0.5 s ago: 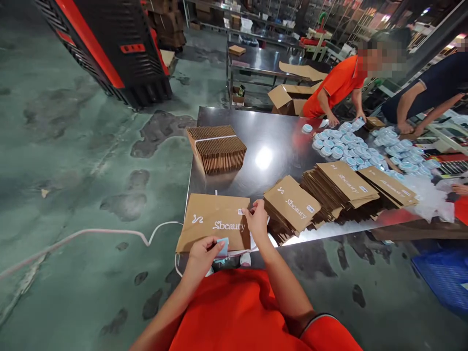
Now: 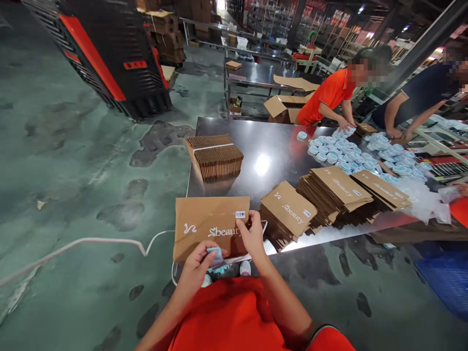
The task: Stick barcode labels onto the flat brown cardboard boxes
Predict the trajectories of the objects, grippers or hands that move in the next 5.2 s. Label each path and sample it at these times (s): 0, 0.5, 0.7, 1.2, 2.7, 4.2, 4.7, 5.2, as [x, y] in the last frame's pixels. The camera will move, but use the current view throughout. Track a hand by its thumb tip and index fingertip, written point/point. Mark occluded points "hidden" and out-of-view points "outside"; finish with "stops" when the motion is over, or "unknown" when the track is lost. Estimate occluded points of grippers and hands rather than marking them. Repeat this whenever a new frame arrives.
pale blue label backing strip: [215, 255] [219, 257] [219, 252] [217, 253] [218, 252] [226, 262] [219, 254] [218, 254]
flat brown cardboard box: [212, 228] [291, 204] [290, 206] [290, 206] [290, 206] hidden hidden hidden
flat brown cardboard box: hidden [213, 229] [213, 229] [213, 229] [212, 230] [293, 205] stops
white barcode label: [241, 214] [311, 210] [309, 210] [309, 210] [309, 210] hidden hidden hidden
white barcode label: hidden hidden [219, 249] [217, 249] [239, 217] [310, 210] stops
left hand: [218, 250]/[218, 250] [219, 247]/[227, 251] [225, 249]/[223, 238] [221, 253]/[214, 265] [224, 245]/[218, 250] [223, 251]/[220, 265] [220, 245]/[217, 249] [220, 246]/[217, 251]
right hand: [237, 221]/[242, 214] [294, 215]/[303, 211] [247, 232]/[247, 223] [224, 248]/[225, 253] [245, 213]/[248, 212] [241, 225]/[239, 229] [241, 214]/[241, 221] [236, 218]/[244, 213]

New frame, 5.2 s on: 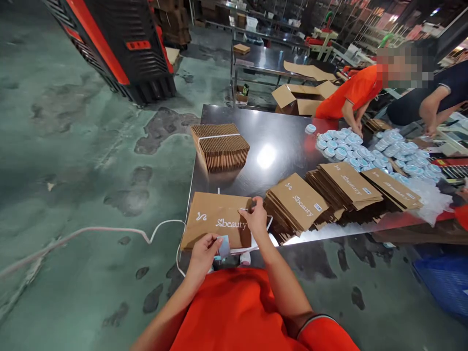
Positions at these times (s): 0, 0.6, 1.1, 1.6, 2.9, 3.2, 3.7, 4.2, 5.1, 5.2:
flat brown cardboard box: [217, 220] [239, 212] [304, 198] [304, 198] [304, 198] [304, 198] [304, 198] hidden hidden hidden
flat brown cardboard box: hidden [217, 224] [217, 224] [217, 224] [217, 224] [217, 223] [234, 209] [302, 199] stops
white barcode label: [244, 212] [267, 205] [325, 205] [325, 205] [325, 205] [325, 205] [325, 205] hidden hidden hidden
white barcode label: hidden hidden [231, 241] [226, 242] [242, 211] [243, 211] [260, 201] [321, 205] stops
white barcode label: hidden hidden hidden hidden hidden hidden hidden [232, 244] [242, 211] [241, 210]
left hand: [225, 238]/[222, 243] [225, 244]/[226, 242] [234, 243]/[237, 231] [228, 246]/[230, 248] [228, 237]/[226, 240] [224, 238]/[224, 238] [224, 242]/[229, 241] [235, 246]/[232, 239] [226, 239]/[228, 237] [227, 240]/[228, 238]
right hand: [241, 211]/[249, 207] [273, 206]/[272, 206] [271, 221]/[268, 217] [229, 242]/[232, 247] [242, 209]/[248, 209] [243, 214]/[248, 211] [266, 205]/[267, 203] [258, 226]/[255, 223] [244, 209]/[243, 214] [243, 209]/[243, 215]

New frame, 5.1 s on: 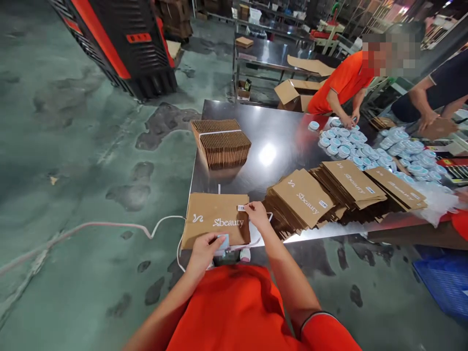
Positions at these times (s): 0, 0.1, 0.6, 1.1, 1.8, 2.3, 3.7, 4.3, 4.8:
flat brown cardboard box: [216, 220] [216, 220] [216, 220] [218, 222] [306, 189] stops
flat brown cardboard box: hidden hidden hidden hidden [218, 219] [218, 219] [218, 219] [217, 220] [254, 195]
white barcode label: [242, 208] [241, 207] [241, 208] [241, 209] [325, 198] stops
white barcode label: hidden hidden hidden hidden hidden [224, 236] [242, 209] [243, 210] [281, 196]
left hand: [226, 236]/[228, 234] [227, 236]/[228, 234] [227, 237]/[228, 236] [228, 239]/[229, 237] [231, 246]/[228, 241] [225, 238]/[231, 230] unknown
right hand: [245, 206]/[244, 211] [244, 206]/[243, 211] [240, 207]/[244, 209] [243, 215]/[246, 209] [316, 201]/[323, 201] [234, 230]/[229, 227] [246, 206]/[246, 212] [251, 208]/[253, 204] [282, 200]/[287, 197]

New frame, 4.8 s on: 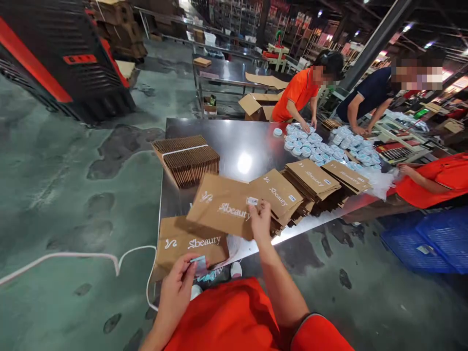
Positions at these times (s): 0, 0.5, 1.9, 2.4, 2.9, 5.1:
flat brown cardboard box: [225, 206] [275, 193] [275, 193] [275, 193] [275, 193] hidden
flat brown cardboard box: [192, 246] [192, 246] [192, 246] [192, 246] [189, 241] [275, 193]
white barcode label: [252, 201] [293, 196] [293, 196] [293, 196] [293, 196] hidden
white barcode label: hidden hidden [217, 223] [218, 224] [216, 225] [291, 195]
left hand: [198, 262]/[200, 257] [208, 262]/[212, 258] [203, 253]/[201, 257] [203, 254]/[201, 259] [205, 255]/[203, 258] [202, 248]/[201, 255]
right hand: [252, 205]/[258, 201] [245, 225]/[245, 218] [220, 220]/[219, 225] [214, 224]/[219, 225] [223, 223]/[225, 219] [219, 221]/[221, 227]

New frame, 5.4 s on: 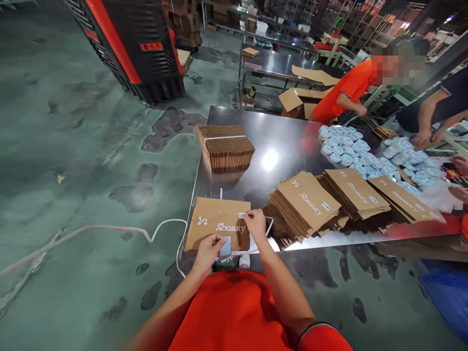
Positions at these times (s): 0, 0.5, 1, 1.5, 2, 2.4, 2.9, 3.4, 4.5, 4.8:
flat brown cardboard box: [219, 224] [218, 225] [222, 223] [313, 200] [313, 200] [313, 200] [313, 200] [313, 200] hidden hidden
flat brown cardboard box: hidden hidden hidden [218, 225] [218, 225] [218, 225] [218, 225] [218, 225] [314, 199] [313, 197]
white barcode label: [243, 215] [243, 216] [246, 214] [334, 207] [334, 207] [334, 207] [334, 207] [334, 207] hidden hidden
white barcode label: hidden hidden hidden [230, 246] [225, 247] [243, 217] [240, 216] [241, 216] [335, 207] [332, 203]
left hand: [229, 237]/[225, 242] [229, 238]/[225, 244] [226, 246]/[223, 244] [235, 250]/[238, 244] [230, 251]/[229, 251] [230, 247]/[228, 247] [228, 242]/[226, 245] [229, 243]/[226, 246] unknown
right hand: [246, 214]/[245, 219] [247, 214]/[250, 214] [250, 217]/[255, 211] [306, 214]/[310, 211] [232, 247]/[230, 250] [247, 217]/[245, 221] [245, 214]/[243, 217] [242, 214]/[247, 216] [332, 214]/[341, 213] [256, 232]/[253, 229]

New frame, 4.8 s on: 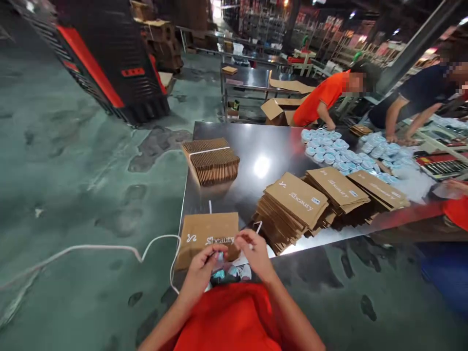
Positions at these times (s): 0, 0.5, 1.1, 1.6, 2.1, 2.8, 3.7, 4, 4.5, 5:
flat brown cardboard box: [208, 239] [208, 239] [208, 239] [208, 239] [208, 238] [297, 197] stops
white barcode label: hidden [214, 251] [231, 226] [231, 226] [232, 226] [316, 200] stops
white barcode label: hidden hidden hidden hidden hidden hidden [212, 252] [215, 252] [229, 227] [230, 228]
left hand: [220, 253]/[224, 251] [216, 254]/[210, 262] [216, 249]/[214, 253] [217, 248]/[214, 252] [216, 255]/[213, 256] [217, 258]/[220, 257] [215, 254]/[216, 262] [218, 256]/[214, 267] [215, 249]/[212, 257] [215, 250]/[213, 258]
right hand: [241, 238]/[238, 236] [218, 249]/[219, 253] [233, 223]/[233, 228] [229, 224]/[236, 222] [229, 233]/[234, 227] [271, 220]/[273, 216] [218, 253]/[218, 257] [221, 247]/[221, 251] [232, 225]/[233, 229] [230, 226]/[234, 229]

